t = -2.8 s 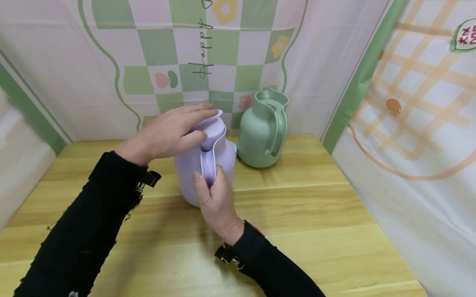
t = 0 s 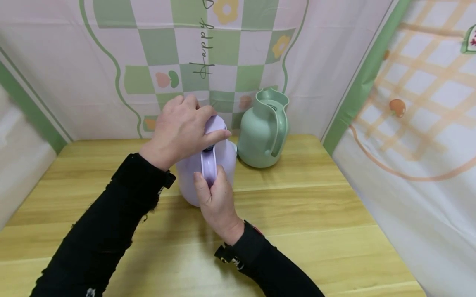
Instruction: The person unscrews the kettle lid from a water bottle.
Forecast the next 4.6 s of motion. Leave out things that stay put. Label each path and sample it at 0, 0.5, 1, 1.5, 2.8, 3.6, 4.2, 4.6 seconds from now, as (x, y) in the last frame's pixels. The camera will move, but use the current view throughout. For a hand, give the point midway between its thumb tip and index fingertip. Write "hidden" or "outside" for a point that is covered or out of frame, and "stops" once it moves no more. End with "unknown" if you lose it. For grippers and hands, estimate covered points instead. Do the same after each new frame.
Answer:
left hand: (229, 127) (227, 126) (224, 119) (224, 126) (229, 125) (228, 124) (227, 124) (227, 120)

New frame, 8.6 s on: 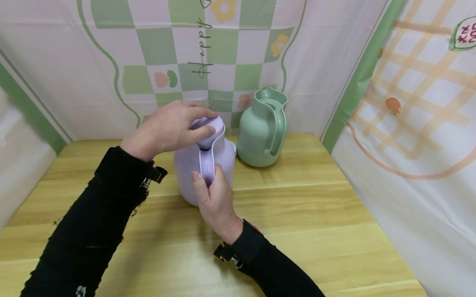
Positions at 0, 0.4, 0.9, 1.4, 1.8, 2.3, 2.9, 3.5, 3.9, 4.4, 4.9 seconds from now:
left hand: (225, 124) (225, 124) (225, 122) (223, 121) (221, 119) (218, 118) (220, 115) (224, 124) stops

